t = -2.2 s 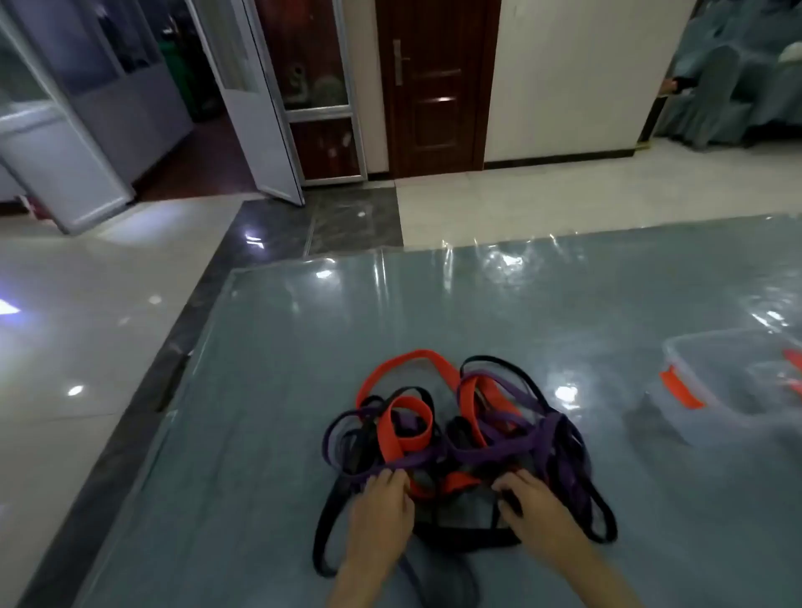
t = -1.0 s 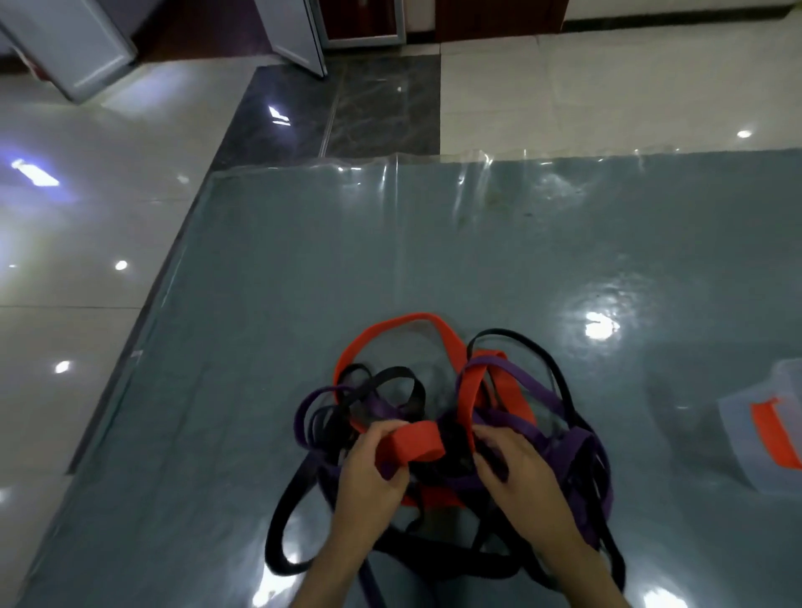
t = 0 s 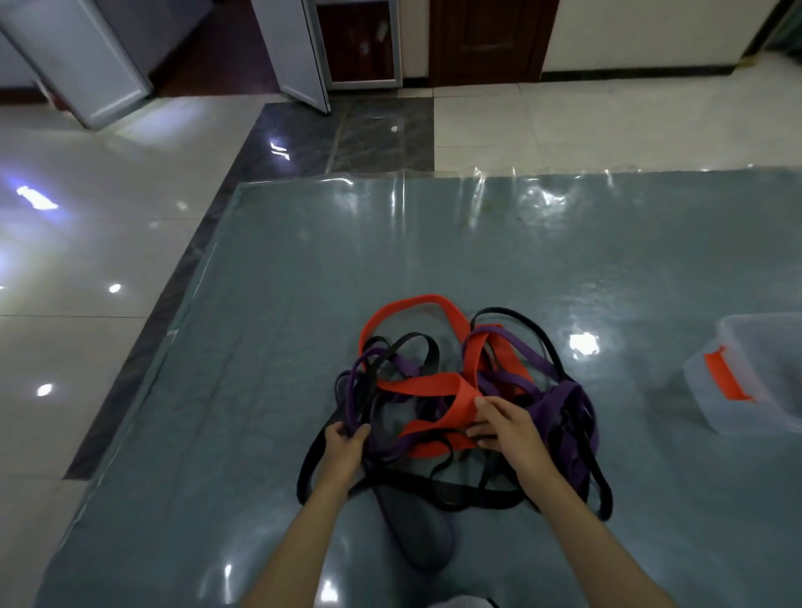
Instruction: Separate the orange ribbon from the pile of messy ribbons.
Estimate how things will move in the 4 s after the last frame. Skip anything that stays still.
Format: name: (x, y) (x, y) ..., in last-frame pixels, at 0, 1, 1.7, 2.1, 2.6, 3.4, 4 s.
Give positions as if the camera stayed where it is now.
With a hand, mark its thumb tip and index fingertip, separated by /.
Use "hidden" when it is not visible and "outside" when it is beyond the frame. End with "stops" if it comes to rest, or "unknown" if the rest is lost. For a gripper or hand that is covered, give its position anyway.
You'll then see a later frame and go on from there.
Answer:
orange ribbon: (441, 386) (418, 323) (379, 390) (360, 437) (347, 440) (347, 440) (390, 416)
tangle of black and purple ribbons: (476, 426) (473, 404) (473, 408) (473, 418) (465, 417) (475, 434) (493, 413)
left hand: (369, 431)/(353, 431) (359, 411)/(373, 388) (340, 422)/(324, 395) (319, 460)/(321, 469) (293, 458)/(265, 443) (423, 461)/(432, 402) (347, 438)/(341, 435)
right hand: (476, 401)/(470, 410) (389, 393)/(380, 401) (467, 358)/(455, 367) (461, 397)/(451, 398) (451, 400)/(442, 403) (413, 443)/(414, 434) (499, 409)/(491, 411)

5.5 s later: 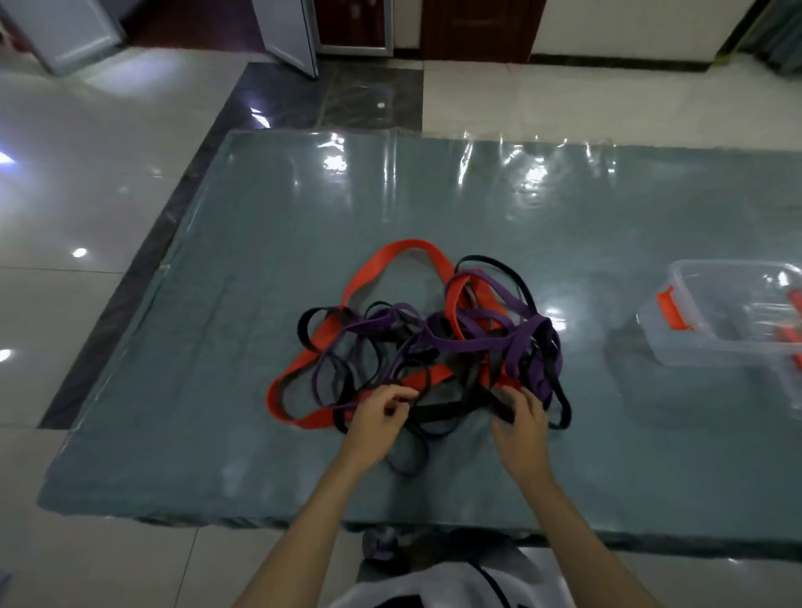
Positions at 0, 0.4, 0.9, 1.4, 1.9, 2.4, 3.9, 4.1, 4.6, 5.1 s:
orange ribbon: (370, 332) (370, 332) (370, 332) (370, 332) (370, 332) (370, 332) (370, 332) (406, 370) (395, 358) (395, 358)
tangle of black and purple ribbons: (445, 351) (475, 339) (500, 343) (507, 345) (473, 357) (480, 368) (471, 363) (475, 361) (465, 363) (459, 344)
left hand: (403, 409)/(415, 399) (459, 394)/(454, 379) (500, 392)/(492, 390) (527, 393)/(496, 365) (491, 406)/(464, 365) (464, 421)/(456, 368) (486, 435)/(479, 372) (463, 430)/(489, 390) (478, 360)/(461, 361) (460, 349)/(469, 335)
right hand: (495, 423)/(505, 394) (528, 404)/(557, 380) (544, 406)/(547, 409) (551, 396)/(552, 419) (549, 429)/(547, 438) (600, 415)/(581, 413) (494, 406)/(493, 401) (532, 371)/(529, 363) (483, 369)/(475, 377) (492, 391)/(493, 342)

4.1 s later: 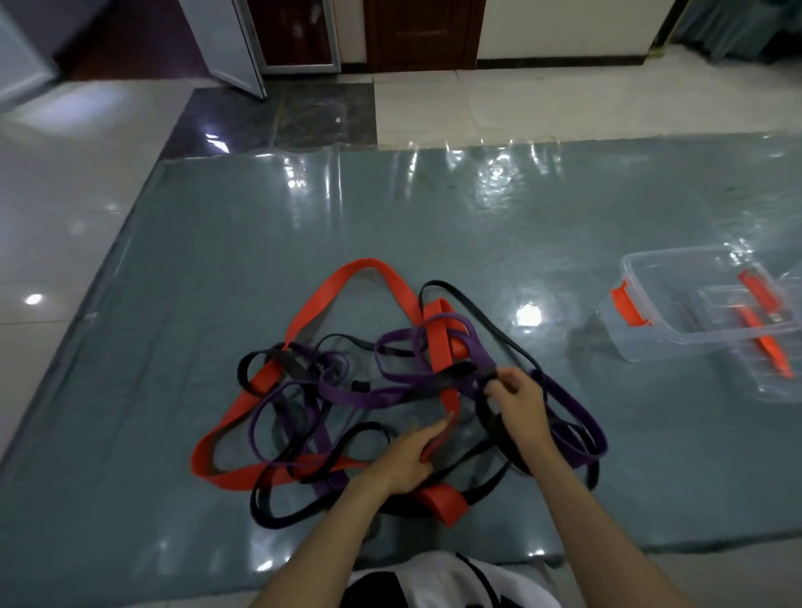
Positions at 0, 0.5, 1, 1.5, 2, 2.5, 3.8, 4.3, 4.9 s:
orange ribbon: (363, 401) (349, 390) (349, 390) (363, 384) (377, 379) (374, 353) (381, 340) (417, 385) (429, 382)
tangle of black and purple ribbons: (414, 399) (403, 402) (398, 379) (401, 383) (408, 403) (404, 411) (391, 402) (391, 402) (406, 390)
left hand: (423, 464)/(448, 417) (430, 387)/(416, 387) (412, 376)/(418, 360) (432, 421)/(423, 386) (416, 391)/(422, 370) (410, 342)/(408, 332) (400, 331)/(388, 299) (494, 437)/(493, 401) (415, 378)/(435, 365)
right hand: (489, 391)/(485, 384) (436, 397)/(427, 406) (451, 416)/(449, 362) (455, 371)/(460, 364) (506, 349)/(519, 337) (452, 383)/(442, 381) (502, 324)/(499, 334) (560, 337)/(534, 340) (561, 360)/(558, 356)

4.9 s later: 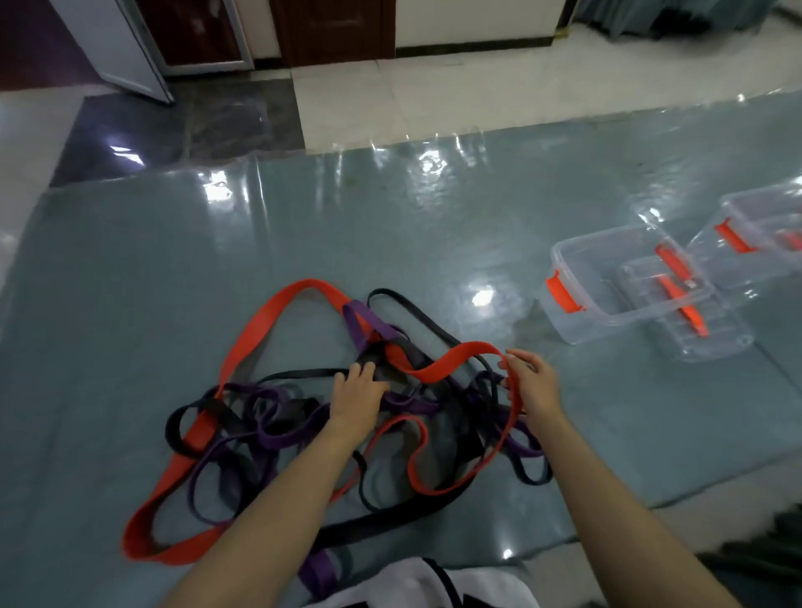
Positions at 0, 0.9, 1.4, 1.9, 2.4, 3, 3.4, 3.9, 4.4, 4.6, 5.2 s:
orange ribbon: (382, 401) (379, 412) (379, 418) (384, 413) (369, 401) (379, 413) (373, 428) (356, 428) (354, 416) (355, 415) (362, 405)
tangle of black and purple ribbons: (357, 420) (353, 428) (345, 434) (350, 427) (346, 419) (335, 425) (346, 434) (345, 429) (347, 431) (349, 425) (357, 418)
left hand: (368, 400)/(387, 381) (376, 409)/(378, 392) (369, 411)/(358, 391) (384, 409)/(391, 396) (391, 418)/(369, 407) (387, 420)/(385, 398) (333, 405)/(335, 382) (264, 388)/(247, 387) (298, 392)/(299, 369) (342, 384)/(341, 358) (354, 393)/(346, 382)
right hand: (509, 359)/(505, 355) (507, 374)/(504, 372) (509, 382)/(508, 375) (511, 362)/(511, 352) (492, 351)/(496, 343) (504, 378)/(503, 366) (481, 390)/(483, 374) (435, 401)/(443, 376) (426, 404)/(433, 381) (424, 408)/(430, 385) (415, 422)/(415, 402)

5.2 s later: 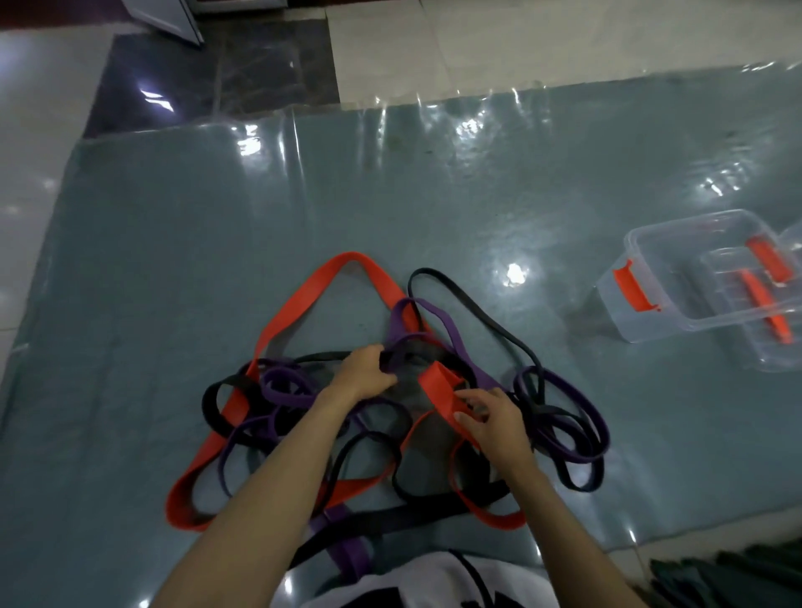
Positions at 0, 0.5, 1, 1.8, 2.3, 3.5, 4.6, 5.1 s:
orange ribbon: (401, 395) (397, 396) (378, 404) (380, 407) (368, 399) (406, 343) (404, 324) (399, 320)
tangle of black and purple ribbons: (395, 407) (396, 409) (399, 427) (403, 433) (404, 432) (416, 437) (407, 426) (391, 415)
left hand: (392, 380)/(384, 368) (397, 369)/(394, 340) (433, 425)/(422, 395) (459, 474)/(463, 435) (391, 390)/(394, 398) (433, 298)/(421, 240) (379, 355)/(376, 329) (378, 289)/(378, 291)
right hand: (456, 417)/(457, 396) (442, 405)/(456, 413) (446, 400)/(456, 415) (462, 406)/(466, 399) (461, 417)/(477, 375) (459, 402)/(483, 379) (487, 279)/(493, 258) (445, 297)/(444, 301)

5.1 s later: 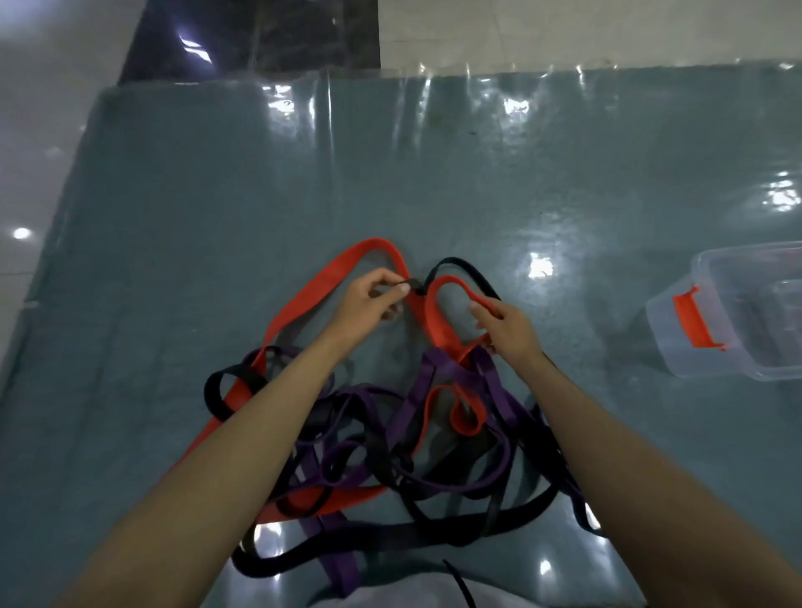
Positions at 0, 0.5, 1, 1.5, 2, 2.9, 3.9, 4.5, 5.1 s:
orange ribbon: (420, 323) (413, 324) (390, 327) (396, 320) (374, 281) (302, 336) stops
tangle of black and purple ribbons: (401, 432) (395, 433) (400, 435) (413, 431) (416, 432) (413, 441) (411, 457) (414, 460) (425, 447)
left hand: (401, 289)/(401, 291) (372, 274)/(371, 272) (419, 341)/(419, 350) (441, 309)/(434, 312) (339, 160)/(328, 162) (242, 413)/(250, 411) (307, 526)/(271, 466) (302, 467)/(283, 444) (380, 457)/(347, 436)
right hand: (474, 304)/(472, 307) (446, 312)/(450, 320) (443, 292)/(439, 300) (501, 377)/(505, 341) (460, 387)/(460, 363) (399, 455)/(408, 393) (418, 488)/(416, 471) (404, 464)/(415, 479) (390, 472)/(402, 449)

